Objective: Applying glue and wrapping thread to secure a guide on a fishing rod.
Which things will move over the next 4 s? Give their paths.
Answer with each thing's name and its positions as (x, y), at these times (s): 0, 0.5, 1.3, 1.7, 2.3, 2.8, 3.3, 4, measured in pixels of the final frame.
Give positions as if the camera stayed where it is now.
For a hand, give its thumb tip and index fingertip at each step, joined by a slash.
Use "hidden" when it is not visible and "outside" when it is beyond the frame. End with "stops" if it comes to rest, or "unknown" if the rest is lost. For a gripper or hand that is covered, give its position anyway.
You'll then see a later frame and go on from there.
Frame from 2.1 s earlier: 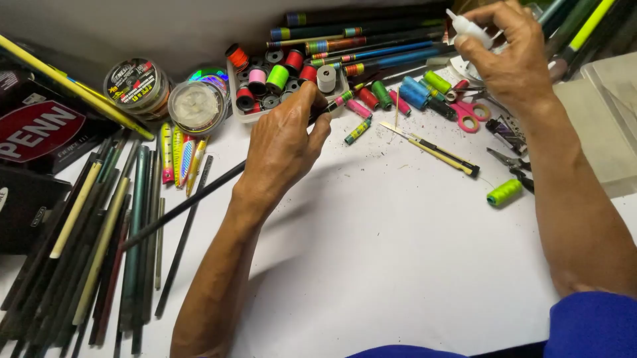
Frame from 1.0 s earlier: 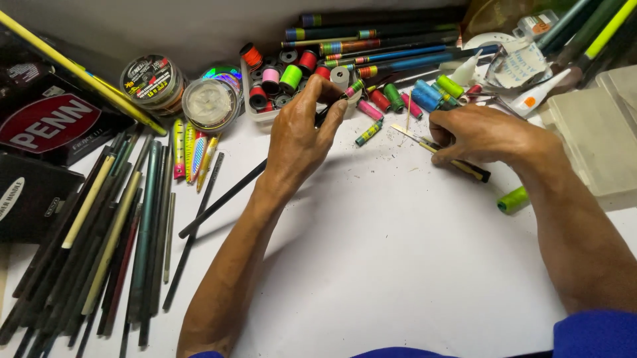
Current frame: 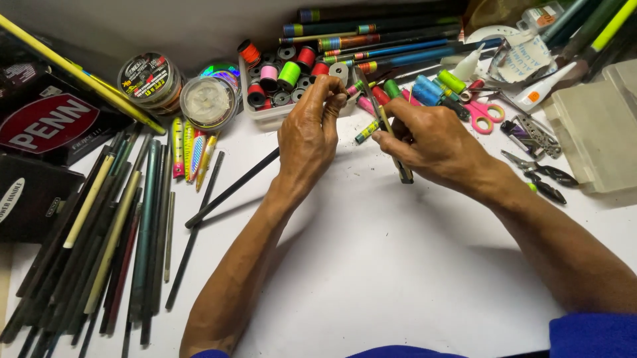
black rod section with green and pink thread wraps: (275, 155) (275, 156) (275, 156) (274, 156) (276, 159) (277, 159) (281, 151) (267, 142)
yellow utility knife: (385, 125) (382, 137) (382, 138) (380, 138) (382, 138) (381, 137) (422, 75) (392, 114)
left hand: (342, 95)/(341, 94) (342, 95)/(348, 95) (342, 96)/(349, 97) (341, 96)/(348, 96) (345, 101)/(352, 101) (344, 101)/(353, 100) (354, 108)/(341, 89) (355, 92)/(347, 89)
right hand: (377, 138)/(390, 127) (370, 145)/(376, 131) (369, 146)/(379, 134) (368, 146)/(377, 132) (364, 144)/(380, 140) (362, 142)/(383, 143) (418, 79)/(406, 80) (389, 104)/(375, 122)

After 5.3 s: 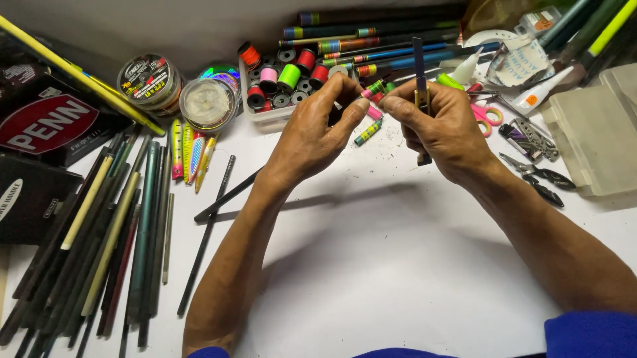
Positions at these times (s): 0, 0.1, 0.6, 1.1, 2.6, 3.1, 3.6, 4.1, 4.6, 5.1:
black rod section with green and pink thread wraps: (287, 154) (287, 157) (284, 156) (283, 147) (284, 147) (282, 146) (303, 181) (309, 182) (304, 184) (316, 187)
yellow utility knife: (422, 99) (422, 100) (418, 116) (423, 102) (417, 108) (436, 88) (427, 138) (427, 144) stops
thin plain black rod section: (207, 236) (203, 235) (203, 235) (203, 235) (203, 235) (203, 235) (235, 209) (285, 210) (279, 260) (269, 181)
left hand: (368, 101)/(362, 105) (362, 103)/(367, 91) (381, 101)/(375, 92) (365, 90)/(368, 78) (358, 94)/(369, 78) (359, 87)/(358, 85) (357, 98)/(352, 74) (352, 95)/(357, 78) (341, 92)/(354, 85) (358, 93)/(373, 85)
right hand: (386, 100)/(390, 110) (383, 100)/(388, 111) (377, 120)/(381, 128) (418, 83)/(410, 109) (394, 97)/(406, 103) (416, 75)/(428, 90) (402, 136)/(415, 130) (385, 98)/(383, 94) (356, 181)/(353, 165) (331, 177)/(330, 170)

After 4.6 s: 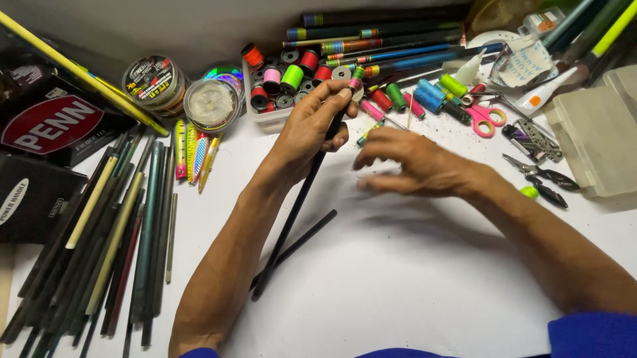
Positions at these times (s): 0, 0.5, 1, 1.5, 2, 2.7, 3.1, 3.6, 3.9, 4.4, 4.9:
black rod section with green and pink thread wraps: (308, 184) (320, 187) (322, 197) (336, 213) (335, 215) (345, 219) (343, 219) (344, 222) (345, 220) (346, 220) (338, 218)
thin plain black rod section: (283, 259) (273, 180) (273, 156) stops
left hand: (345, 92)/(358, 85) (363, 94)/(377, 85) (356, 95)/(374, 94) (364, 100)/(387, 104) (361, 102)/(381, 106) (356, 107)/(373, 105) (355, 108)/(371, 104) (368, 108)/(383, 110) (364, 104)/(387, 106) (361, 105)/(388, 108) (358, 98)/(366, 115)
right hand: (360, 181)/(357, 165) (335, 177)/(334, 170) (359, 133)/(353, 123) (381, 102)/(373, 89) (375, 104)/(364, 91) (370, 111)/(358, 84) (372, 114)/(357, 83) (387, 85)/(366, 92) (388, 84)/(368, 93) (389, 83)/(371, 92) (406, 71)/(394, 70)

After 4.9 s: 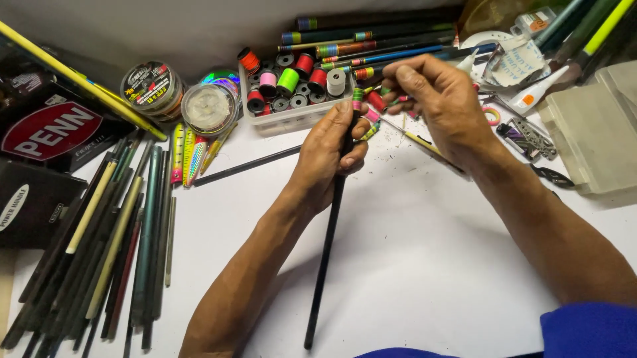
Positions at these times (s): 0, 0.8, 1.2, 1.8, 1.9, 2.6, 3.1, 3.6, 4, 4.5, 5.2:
black rod section with green and pink thread wraps: (333, 219) (327, 202) (327, 202) (325, 200) (325, 201) (323, 208) (332, 218) (325, 216) (326, 207) (336, 217) (342, 221)
yellow utility knife: (426, 146) (426, 141) (473, 130) (474, 157) stops
lime green thread spool: (520, 189) (520, 189) (520, 189) (522, 207) (526, 212) (526, 214) (508, 204) stops
dark green thread spool: (449, 112) (449, 112) (449, 112) (449, 112) (449, 112) (449, 74) (384, 109) (425, 75) (443, 63) (387, 122) (390, 114)
left hand: (351, 101)/(359, 117) (335, 97)/(345, 100) (333, 96)/(357, 89) (330, 93)/(354, 86) (332, 95)/(354, 87) (350, 105)/(362, 98) (385, 131)/(389, 120) (359, 119)/(362, 122) (332, 119)/(324, 86) (378, 121)/(378, 122) (374, 117)/(381, 117)
right hand: (397, 74)/(385, 73) (429, 143)/(433, 137) (470, 119)/(485, 130) (459, 149)/(475, 152) (477, 115)/(486, 128) (456, 78)/(453, 63) (399, 108)/(392, 96) (439, 70)/(431, 61) (459, 52)/(453, 46) (398, 119)/(385, 110) (402, 96)/(404, 124)

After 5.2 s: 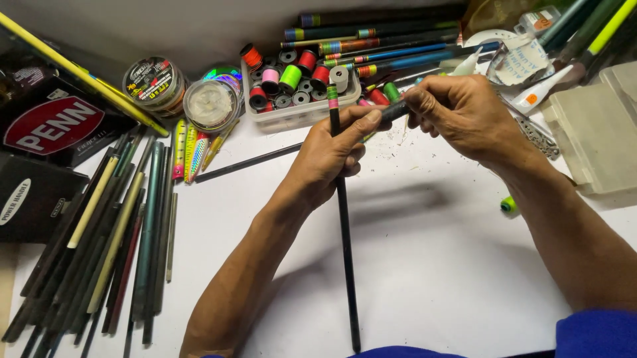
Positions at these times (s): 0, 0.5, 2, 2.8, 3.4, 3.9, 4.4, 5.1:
black rod section with green and pink thread wraps: (344, 219) (345, 220) (311, 197) (323, 206) (307, 217) (301, 214) (302, 207) (326, 213)
dark green thread spool: (394, 111) (391, 116) (431, 188) stops
left hand: (377, 114)/(385, 115) (380, 117)/(381, 119) (329, 88)/(333, 103) (357, 100)/(354, 95) (365, 126)/(370, 126) (352, 124)/(351, 133) (327, 97)/(332, 106) (388, 126)/(393, 115)
right hand: (406, 94)/(408, 122) (396, 115)/(384, 108) (405, 137)/(390, 123) (365, 144)/(357, 132) (395, 87)/(391, 93) (423, 58)/(422, 60) (407, 81)/(406, 78) (397, 96)/(392, 91)

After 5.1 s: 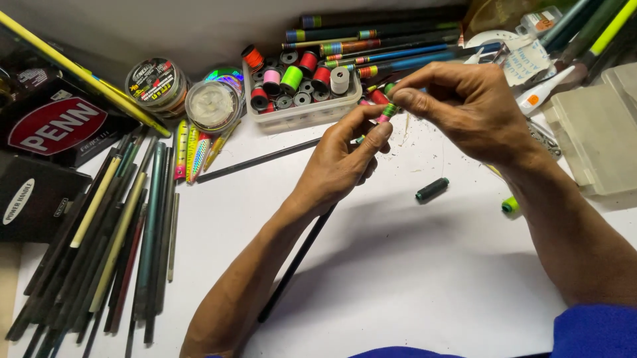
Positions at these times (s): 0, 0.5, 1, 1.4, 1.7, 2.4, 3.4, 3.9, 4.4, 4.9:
black rod section with green and pink thread wraps: (326, 214) (323, 211) (319, 207) (306, 204) (306, 201) (296, 197) stops
left hand: (388, 127)/(393, 116) (376, 119)/(393, 118) (365, 117)/(383, 135) (351, 112)/(369, 125) (352, 109)/(363, 124) (361, 109)/(376, 125) (357, 114)/(361, 136) (356, 116)/(361, 136) (363, 114)/(367, 137) (374, 130)/(375, 133)
right hand: (398, 97)/(393, 92) (416, 77)/(413, 71) (420, 72)/(420, 67) (421, 121)/(411, 118) (377, 139)/(367, 99) (392, 103)/(387, 100) (382, 121)/(382, 112) (384, 121)/(385, 111) (385, 120)/(383, 108) (388, 106)/(387, 96)

